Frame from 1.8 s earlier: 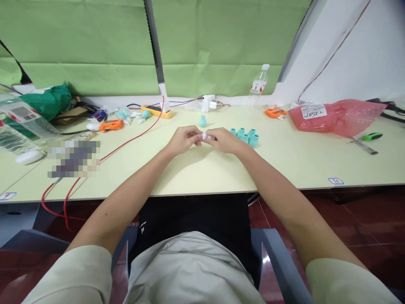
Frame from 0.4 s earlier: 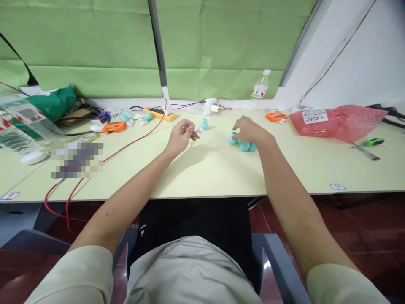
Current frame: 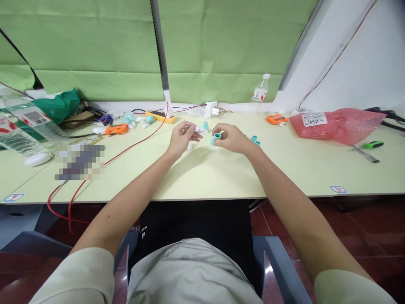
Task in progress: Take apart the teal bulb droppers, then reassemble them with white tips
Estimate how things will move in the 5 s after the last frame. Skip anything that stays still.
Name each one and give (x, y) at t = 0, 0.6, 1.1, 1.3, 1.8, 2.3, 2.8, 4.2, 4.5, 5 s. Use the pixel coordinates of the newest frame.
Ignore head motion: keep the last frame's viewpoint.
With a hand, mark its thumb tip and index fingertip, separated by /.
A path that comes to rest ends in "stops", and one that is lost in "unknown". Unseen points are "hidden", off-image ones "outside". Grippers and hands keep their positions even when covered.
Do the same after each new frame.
teal bulb: (216, 139) (216, 141) (216, 143) (218, 143) (218, 147) (220, 147) (210, 133) (198, 127) stops
white dropper tip with clear nozzle: (196, 131) (204, 134) (206, 139) (207, 140) (209, 145) (208, 145) (199, 126) (199, 117) stops
left hand: (198, 123)/(195, 128) (204, 131)/(202, 132) (206, 134)/(205, 139) (208, 138)/(206, 140) (211, 144)/(208, 146) (207, 145)/(209, 148) (204, 123)/(199, 125) (198, 118)/(201, 114) unknown
right hand: (216, 142)/(213, 137) (210, 144)/(212, 142) (212, 148)/(214, 145) (213, 148)/(215, 145) (211, 152)/(216, 152) (210, 149)/(214, 152) (223, 118)/(213, 136) (216, 126)/(215, 139) (216, 127)/(215, 139) (219, 137)/(217, 139)

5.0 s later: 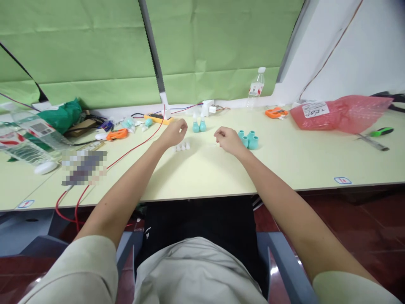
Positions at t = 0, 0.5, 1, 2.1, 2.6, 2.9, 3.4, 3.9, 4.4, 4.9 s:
left hand: (186, 131)/(188, 130) (189, 145)/(190, 143) (200, 153)/(203, 148) (201, 151)/(200, 149) (203, 160)/(206, 149) (201, 161)/(206, 153) (203, 155)/(207, 148) (204, 154)/(205, 153) (203, 157)/(206, 153) (204, 160)/(205, 150)
right hand: (216, 135)/(215, 138) (219, 139)/(215, 140) (218, 144)/(214, 141) (207, 143)/(207, 145) (213, 152)/(209, 154) (212, 151)/(209, 154) (213, 148)/(211, 151) (219, 148)/(216, 150) (217, 146)/(215, 147) (208, 153)/(206, 154)

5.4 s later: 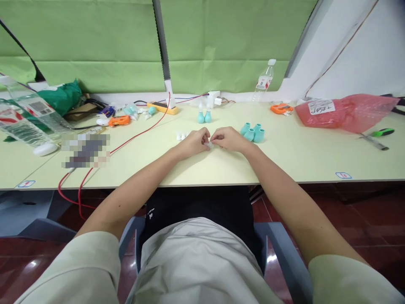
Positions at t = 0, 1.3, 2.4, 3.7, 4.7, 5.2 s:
clear plastic nozzle: (210, 144) (209, 145) (210, 136) (217, 136) (211, 146) (213, 152)
left hand: (208, 149)/(209, 140) (209, 150)/(210, 140) (212, 138)/(212, 127) (217, 138)/(214, 131) (210, 149)/(211, 145) (194, 133)/(198, 130)
right hand: (213, 142)/(212, 144) (213, 144)/(212, 144) (211, 135)/(213, 139) (216, 132)/(218, 135) (224, 140)/(221, 139) (222, 143)/(221, 143)

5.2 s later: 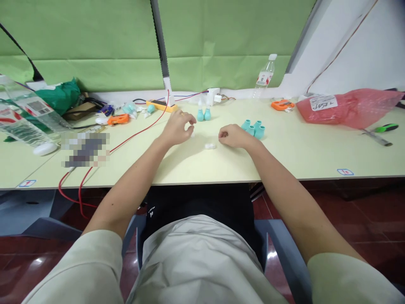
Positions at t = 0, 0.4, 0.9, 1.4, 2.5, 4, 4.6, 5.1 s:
white dropper tip: (193, 131) (199, 128) (207, 124) (209, 128) (210, 132) (212, 131) (212, 129) (210, 128)
left hand: (193, 131)/(197, 128) (192, 138)/(198, 135) (208, 125)/(203, 126) (211, 129)/(205, 129) (212, 133)/(207, 132) (214, 133)/(207, 132) (214, 130)/(207, 131) (213, 130)/(212, 125)
right hand: (222, 141)/(220, 141) (220, 139)/(219, 139) (209, 129)/(214, 129) (208, 130)/(216, 131) (209, 138)/(217, 134) (211, 134)/(217, 130) (210, 130)/(217, 127) (210, 129)/(214, 127)

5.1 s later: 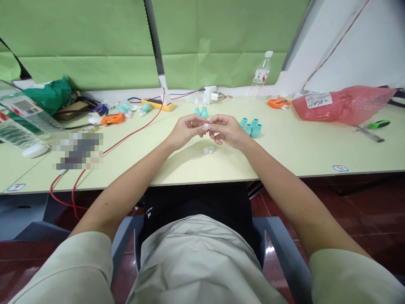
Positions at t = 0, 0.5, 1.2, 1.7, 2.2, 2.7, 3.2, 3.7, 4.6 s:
teal bulb: (244, 122) (244, 122) (244, 122) (244, 122) (244, 122) (244, 122) (244, 122) (244, 122) (199, 148)
clear plastic nozzle: (209, 149) (208, 148) (209, 141) (206, 142) (208, 139) (208, 134) (209, 131) (201, 119) (195, 138)
white dropper tip: (206, 127) (196, 116) (205, 132) (203, 140) (204, 138) (204, 133) (205, 131) (196, 117) (188, 136)
left hand: (209, 129)/(209, 124) (199, 116)/(199, 116) (207, 136)/(207, 133) (204, 142)/(209, 144) (205, 140)/(204, 139) (208, 136)/(202, 136) (211, 131)/(203, 132) (203, 121)/(198, 119) (191, 135)/(188, 133)
right hand: (207, 127)/(211, 126) (211, 153)/(208, 149) (211, 145)/(213, 146) (205, 148)/(206, 146) (206, 146)/(207, 142) (203, 137)/(206, 136) (205, 134)/(204, 135) (238, 112)/(233, 108) (198, 147)/(196, 142)

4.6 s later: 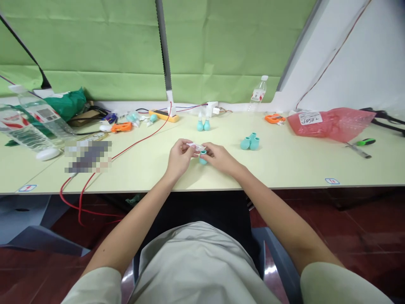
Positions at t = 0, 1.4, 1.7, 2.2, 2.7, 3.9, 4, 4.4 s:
teal bulb: (203, 157) (212, 149) (213, 150) (215, 151) (218, 149) (205, 124) (197, 113) (191, 123)
clear plastic nozzle: (200, 149) (202, 149) (202, 149) (203, 151) (206, 152) (195, 114) (192, 102) (189, 116)
white dropper tip: (194, 146) (197, 149) (197, 149) (198, 150) (201, 153) (191, 109) (189, 95) hidden
left hand: (196, 145)/(193, 143) (201, 148)/(197, 150) (201, 148)/(197, 149) (203, 154)/(199, 154) (201, 155)/(203, 156) (197, 113)/(189, 108) (194, 102)/(188, 97) (192, 114)/(190, 113)
right hand: (201, 157)/(200, 152) (208, 153)/(206, 146) (207, 152)/(206, 148) (207, 155)/(205, 151) (211, 153)/(207, 147) (235, 123)/(224, 137) (253, 116)/(237, 131) (249, 119)/(238, 135)

